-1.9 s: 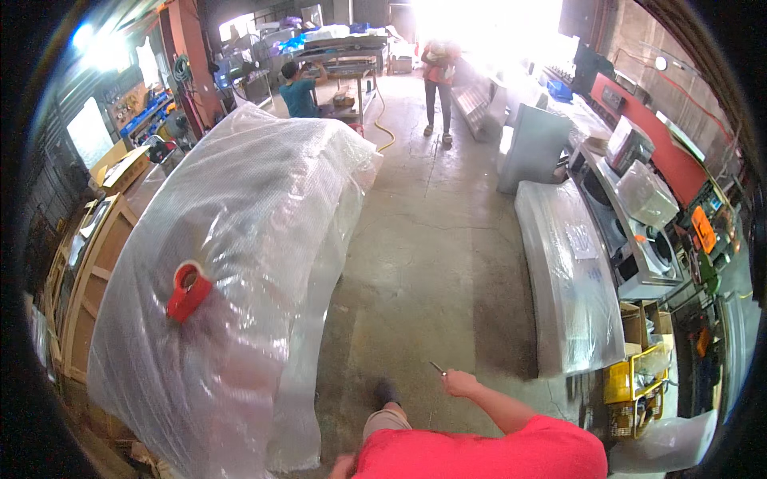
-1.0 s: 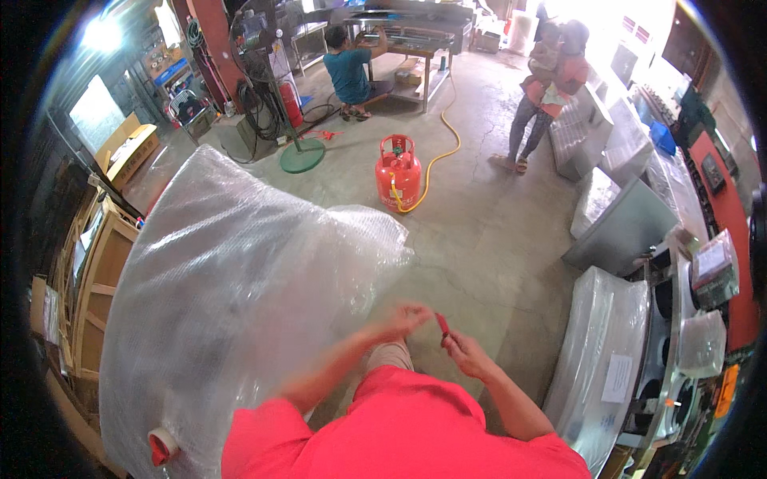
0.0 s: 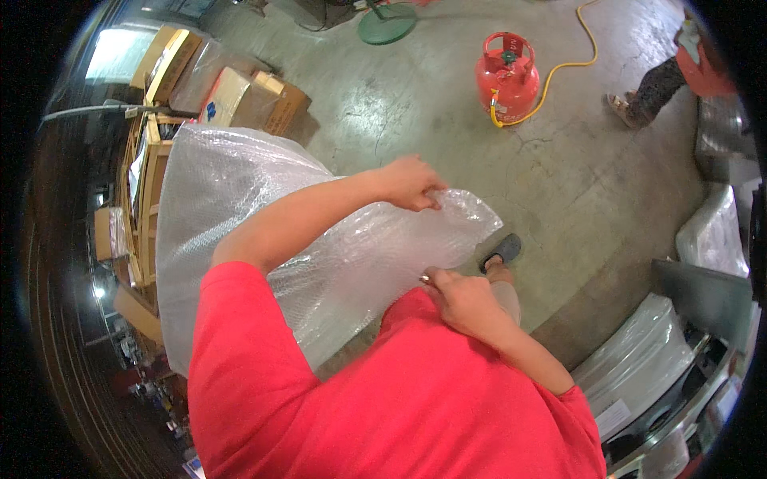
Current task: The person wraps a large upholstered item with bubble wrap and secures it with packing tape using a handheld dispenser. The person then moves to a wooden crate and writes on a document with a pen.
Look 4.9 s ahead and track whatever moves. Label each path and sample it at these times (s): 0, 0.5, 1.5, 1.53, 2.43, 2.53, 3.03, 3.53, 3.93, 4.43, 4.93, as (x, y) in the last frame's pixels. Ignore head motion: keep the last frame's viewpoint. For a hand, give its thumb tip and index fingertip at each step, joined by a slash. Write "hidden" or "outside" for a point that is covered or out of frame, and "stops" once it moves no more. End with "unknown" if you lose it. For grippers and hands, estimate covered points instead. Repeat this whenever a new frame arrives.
small knife: (424, 279) (398, 288) (366, 263) (364, 262) (422, 248) (428, 247) (462, 239) (436, 207) (422, 176) (440, 176) (456, 212)
large bubble wrap sheet: (282, 245) (263, 217) (259, 232) (261, 233) (272, 249) (273, 259) (274, 311) (262, 292) (262, 286) (301, 299) (289, 310)
left hand: (436, 208)/(438, 197) (460, 215)/(463, 203) (475, 251)/(483, 237) (477, 249)/(484, 235) (480, 219)/(482, 201) (481, 209)/(486, 185) (432, 310)/(411, 289) (407, 238)/(408, 240) (399, 262)/(385, 257) (493, 234)/(489, 230) (466, 256)/(469, 252)
right hand: (428, 289)/(433, 277) (396, 298)/(411, 297) (379, 291)/(389, 290) (379, 289)/(388, 287) (477, 336)/(480, 331) (512, 355)/(517, 349) (440, 270)/(465, 257) (439, 231)/(446, 212) (446, 190)/(445, 178) (465, 206)/(471, 193) (445, 238)/(457, 227)

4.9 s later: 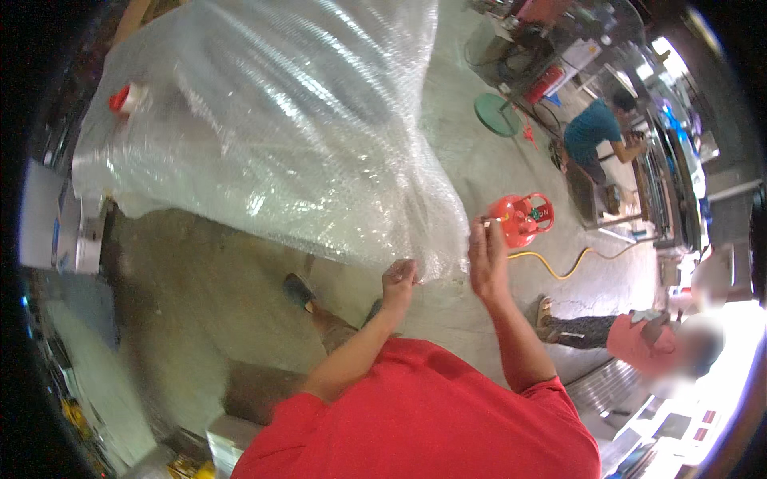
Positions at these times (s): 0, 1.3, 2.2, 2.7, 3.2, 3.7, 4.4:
small knife: (485, 224) (410, 205) (383, 277) (421, 329) (371, 288) (399, 221) (400, 207)
large bubble wrap sheet: (282, 132) (292, 125) (293, 172) (298, 163) (324, 201) (314, 227) (314, 233)
left hand: (411, 263)/(413, 263) (416, 291)/(413, 309) (424, 301)/(424, 292) (424, 292)/(415, 277) (336, 237)/(339, 242) (357, 259)/(362, 260) (365, 274)/(364, 284)
right hand: (463, 228)/(470, 233) (405, 221)/(416, 229) (385, 297)/(396, 302) (416, 337)/(424, 347) (366, 301)/(374, 311) (398, 233)/(407, 230) (392, 228)/(404, 231)

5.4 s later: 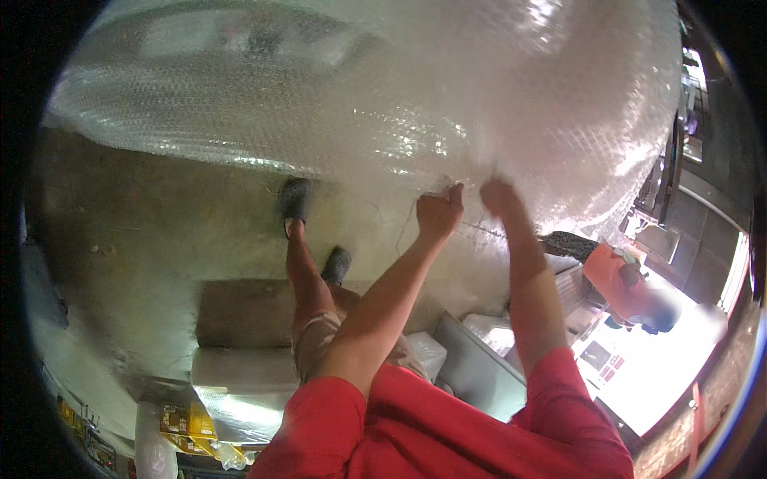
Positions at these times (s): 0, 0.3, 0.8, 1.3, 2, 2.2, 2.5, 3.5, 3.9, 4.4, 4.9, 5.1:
small knife: (456, 278) (443, 307) (337, 337) hidden hidden hidden hidden hidden hidden hidden hidden hidden
large bubble wrap sheet: (360, 90) outside outside outside outside outside outside outside outside hidden hidden hidden
left hand: (457, 185)/(449, 202) (419, 204)/(408, 193) (333, 353)/(303, 316) (82, 385)/(85, 350) unknown
right hand: (480, 207)/(484, 214) (436, 323)/(439, 324) (339, 349)/(340, 330) (231, 233)/(236, 219) (55, 176)/(65, 159) (47, 195)/(59, 176) unknown

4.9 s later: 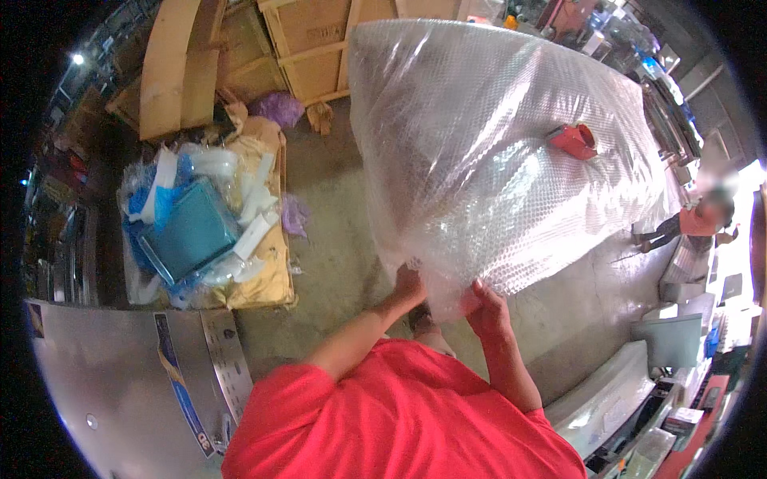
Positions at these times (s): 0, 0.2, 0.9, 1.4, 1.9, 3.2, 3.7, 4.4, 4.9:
red tape dispenser: (574, 141) (574, 141) (574, 141) (574, 141) (574, 141) (574, 141) (574, 141) (461, 282) (394, 284)
large bubble wrap sheet: (503, 162) (494, 158) (479, 177) (481, 196) (483, 197) (487, 153) (488, 143) (455, 167) (442, 160)
left hand: (429, 287)/(430, 269) (430, 286)/(432, 275) (393, 280)/(398, 271) (425, 271)/(424, 264) (429, 283)/(424, 283) (404, 271)/(403, 262) (389, 274)/(390, 262) (385, 264)/(391, 255) (370, 254)/(377, 247)
right hand: (476, 286)/(465, 276) (454, 278)/(450, 276) (435, 265)/(434, 267) (436, 284)/(441, 273) (442, 248)/(440, 251) (415, 265)/(413, 263) (528, 220)/(530, 209) (439, 292)/(485, 281) (384, 302)/(403, 273)

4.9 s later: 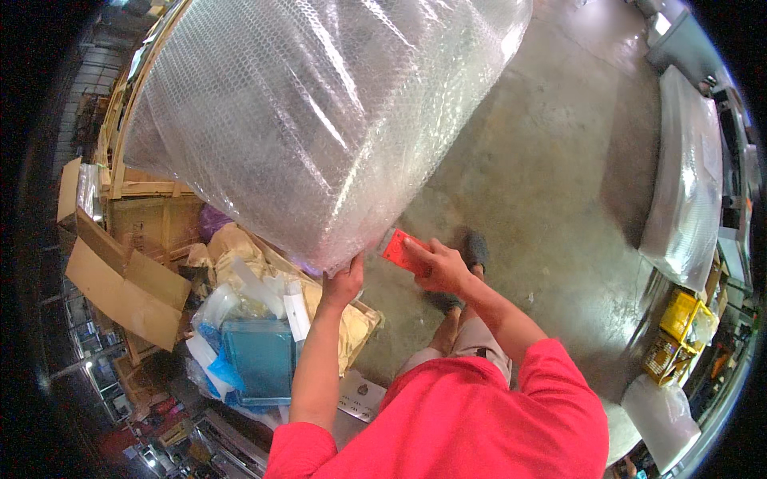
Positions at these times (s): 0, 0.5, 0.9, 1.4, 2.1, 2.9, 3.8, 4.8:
red tape dispenser: (407, 254) (399, 252) (407, 254) (465, 270) (394, 280) hidden (586, 25) outside
large bubble wrap sheet: (318, 114) (317, 119) (317, 119) (317, 119) (317, 119) (317, 119) (317, 119) outside
left hand: (358, 257)/(357, 245) (422, 275)/(409, 258) (343, 231)/(359, 216) (373, 243)/(349, 211) (326, 237)/(329, 238) (380, 242)/(400, 234) (514, 66)/(525, 84) outside
right hand: (419, 275)/(404, 238) (409, 278)/(399, 245) (395, 266)/(382, 246) (467, 302)/(474, 260) (420, 311)/(398, 279) (411, 252)/(408, 244) (592, 28)/(593, 12) outside

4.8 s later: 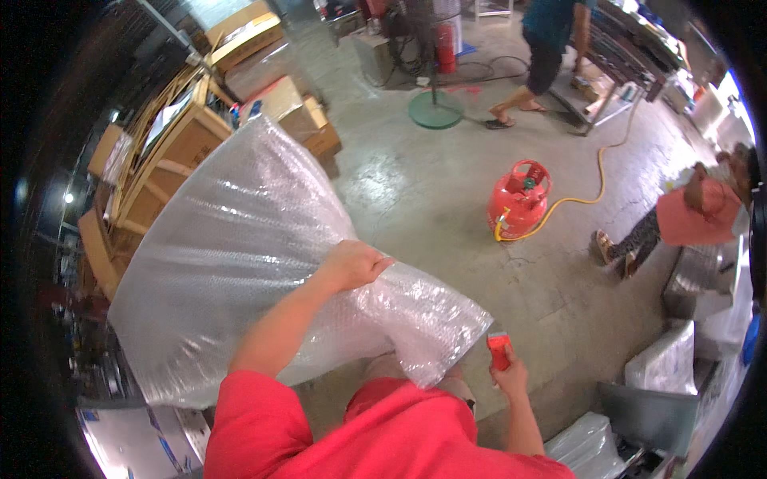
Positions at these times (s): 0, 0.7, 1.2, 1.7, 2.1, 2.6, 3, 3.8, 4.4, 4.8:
red tape dispenser: (500, 350) (478, 315) (464, 297) (457, 339) (457, 339) (457, 339) (457, 339) (457, 339) hidden hidden
large bubble wrap sheet: (264, 269) (301, 236) (303, 230) (330, 278) (304, 294) (285, 271) (254, 282) (278, 280) (255, 273) (247, 286)
left hand: (387, 266)/(367, 272) (333, 310)/(317, 277) (318, 294)/(305, 269) (332, 295)/(308, 274) (368, 329)/(367, 323) (333, 332)/(327, 327) (348, 365)/(346, 353) (343, 318)/(332, 313) (351, 367)/(339, 352) (369, 306)/(366, 303)
right hand: (491, 370)/(507, 347) (471, 323)/(480, 310) (454, 305)/(457, 299) (459, 324)/(502, 289) (463, 299)/(457, 292) (447, 305)/(447, 297) (302, 329)/(295, 322) (379, 323)/(380, 316) (374, 292)/(359, 282) (387, 291)/(371, 275)

